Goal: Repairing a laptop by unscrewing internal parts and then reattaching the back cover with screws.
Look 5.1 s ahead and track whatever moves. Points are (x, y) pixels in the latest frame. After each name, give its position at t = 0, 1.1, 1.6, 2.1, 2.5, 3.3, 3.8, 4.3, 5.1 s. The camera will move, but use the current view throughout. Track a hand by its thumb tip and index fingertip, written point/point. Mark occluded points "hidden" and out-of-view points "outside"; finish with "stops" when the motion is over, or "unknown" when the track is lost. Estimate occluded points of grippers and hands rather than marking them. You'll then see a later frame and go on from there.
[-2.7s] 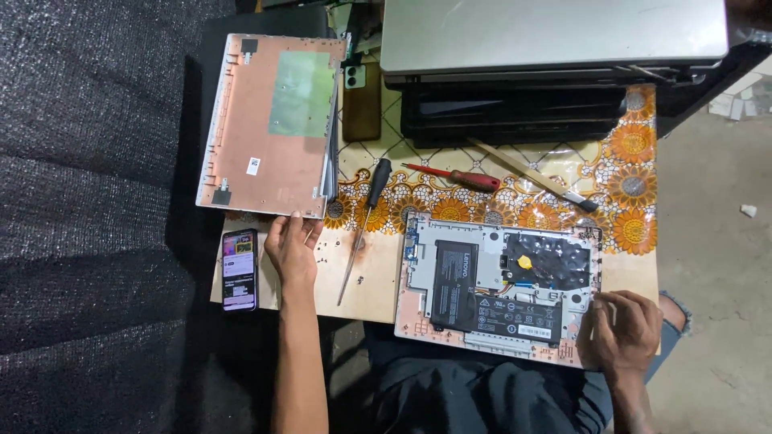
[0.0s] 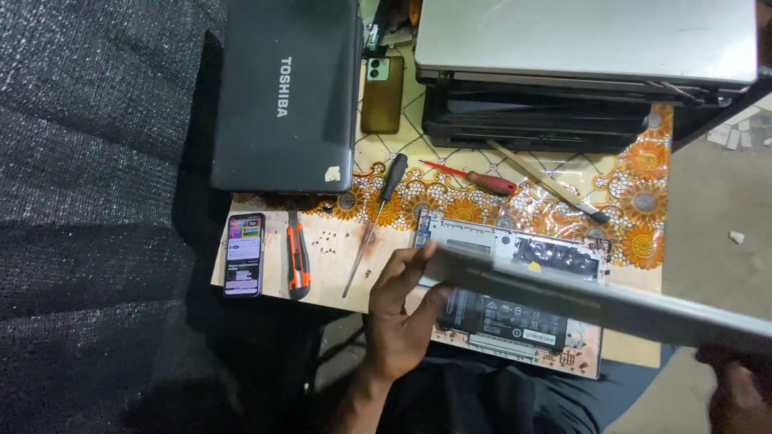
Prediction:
silver laptop back cover: (597, 301) (506, 301) (504, 295) stops
left hand: (445, 287)/(427, 244) (424, 294)/(405, 262) (429, 283)/(411, 253) (433, 283)/(414, 253) (435, 285)/(414, 256) (459, 287)/(429, 253) (456, 288)/(426, 254) (453, 311)/(424, 264) (221, 297)/(217, 303)
right hand: (737, 341)/(752, 342) (580, 316)/(610, 301) (576, 316)/(608, 299) (577, 311)/(610, 293) (573, 308)/(604, 292) (558, 257)/(579, 233) (555, 262)/(575, 235) (478, 324)/(485, 278) (476, 332)/(481, 284)

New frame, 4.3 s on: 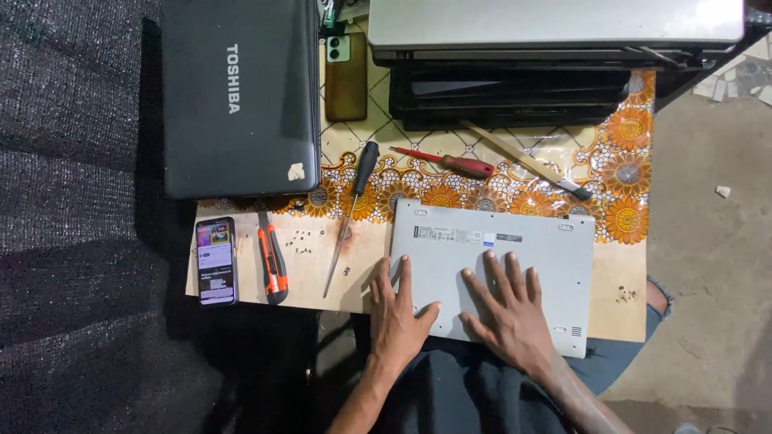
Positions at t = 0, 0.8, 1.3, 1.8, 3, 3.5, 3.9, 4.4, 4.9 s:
left hand: (438, 303)/(405, 258) (199, 307)/(197, 313) (216, 297)/(198, 303) (201, 298)/(199, 304) (397, 300)/(397, 282) (417, 314)/(399, 277) (335, 286)/(323, 270) (259, 299)/(228, 290) (257, 296)/(213, 278)
right hand: (464, 316)/(467, 269) (462, 325)/(464, 276) (462, 324)/(464, 275) (462, 323)/(463, 275) (489, 321)/(500, 274) (554, 322)/(580, 285) (549, 320)/(572, 284) stops

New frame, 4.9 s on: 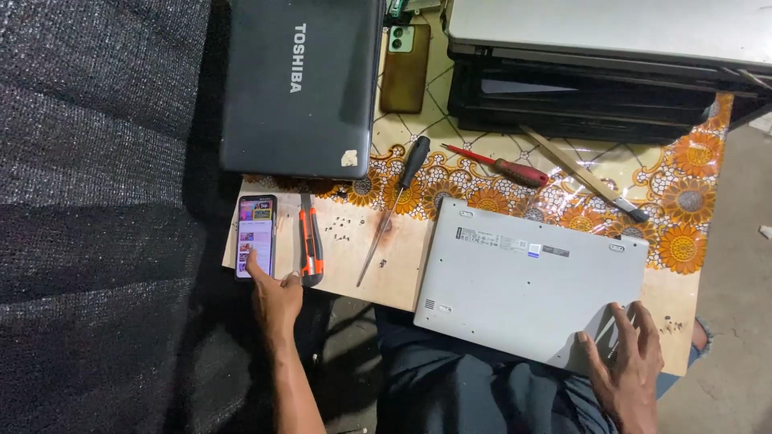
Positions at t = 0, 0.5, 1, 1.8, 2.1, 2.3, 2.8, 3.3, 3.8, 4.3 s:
silver laptop back cover: (532, 287) (533, 286) (532, 288) (532, 288) (534, 287) (533, 288) (528, 294) (549, 304) (558, 330) (590, 342)
silver Lenovo laptop body: (532, 287) (532, 287) (532, 287) (532, 287) (534, 287) (533, 288) (528, 294) (549, 305) (559, 328) (592, 337)
left hand: (293, 278)/(252, 254) (291, 278)/(255, 248) (291, 278)/(259, 247) (342, 282)/(333, 257) (422, 316)/(410, 304) (429, 320)/(417, 311) (417, 314)/(408, 299) (429, 313)/(413, 307) (442, 303)/(440, 271) (452, 314)/(446, 293)
right hand: (585, 341)/(613, 305) (585, 340)/(613, 305) (585, 341)/(613, 305) (600, 353)/(645, 322) (595, 368)/(631, 348) (601, 369)/(632, 350) (615, 354)/(611, 358) (618, 380)/(627, 353) (637, 393)/(648, 355) (715, 388)/(710, 377)

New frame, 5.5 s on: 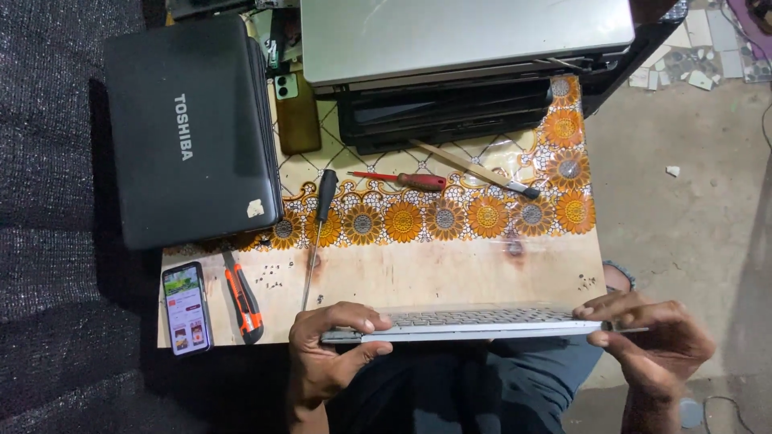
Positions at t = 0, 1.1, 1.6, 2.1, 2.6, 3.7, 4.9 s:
silver laptop back cover: (482, 336) (478, 338) (464, 338) (451, 342) (450, 337) (475, 345) (466, 289)
silver Lenovo laptop body: (482, 323) (478, 326) (464, 325) (453, 328) (454, 326) (471, 328) (459, 288)
left hand: (392, 343)/(374, 330) (458, 331)/(439, 342) (392, 354)/(373, 321) (373, 350)/(354, 340) (376, 348)/(354, 331) (348, 360)/(359, 332) (361, 298)/(367, 279)
right hand: (589, 337)/(623, 326) (493, 335)/(494, 330) (476, 349)/(491, 324) (419, 346)/(429, 335) (418, 336)/(431, 333) (637, 347)/(640, 325) (592, 303)/(563, 265)

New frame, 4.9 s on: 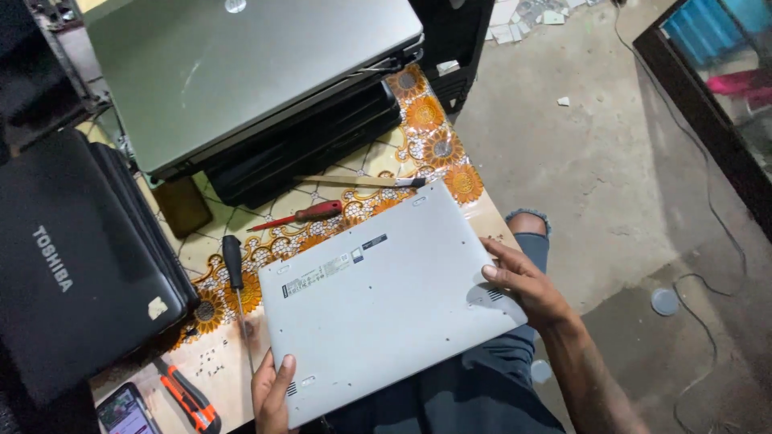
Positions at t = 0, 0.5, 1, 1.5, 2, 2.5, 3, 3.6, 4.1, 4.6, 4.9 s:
silver laptop back cover: (384, 301) (397, 305) (401, 306) (398, 301) (404, 287) (404, 286) (400, 294) (376, 293) (368, 288) stops
silver Lenovo laptop body: (384, 301) (397, 305) (401, 306) (398, 301) (404, 287) (404, 286) (400, 294) (376, 293) (368, 288) stops
left hand: (289, 354)/(297, 330) (295, 355)/(306, 333) (313, 371)/(313, 336) (337, 392)/(324, 373) (363, 373)/(360, 353) (363, 371)/(374, 365) (366, 377)/(377, 375) (349, 383)/(340, 363) (340, 373)/(345, 378) (324, 382)/(328, 404) (180, 433)/outside
right hand: (487, 271)/(461, 243) (489, 301)/(465, 255) (487, 304)/(460, 268) (517, 298)/(480, 284) (423, 340)/(427, 365) (419, 340)/(426, 362) (510, 295)/(498, 276) (471, 298)/(467, 264) (461, 319)/(456, 266) (465, 311)/(456, 275) (467, 314)/(456, 276)

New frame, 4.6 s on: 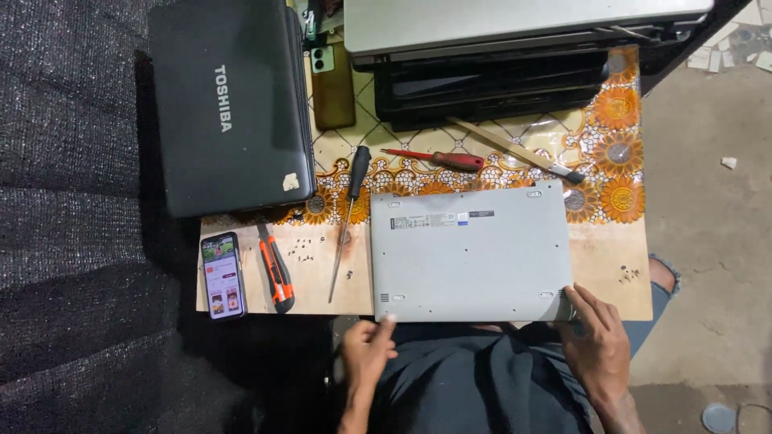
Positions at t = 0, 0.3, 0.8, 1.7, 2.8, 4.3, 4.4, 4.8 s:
left hand: (391, 317)/(385, 337) (267, 295)/(252, 294) (261, 263)/(231, 255) (289, 263)/(281, 253) (340, 274)/(343, 262) (346, 278)/(344, 268) (345, 278)/(343, 269) (338, 281)/(338, 271)

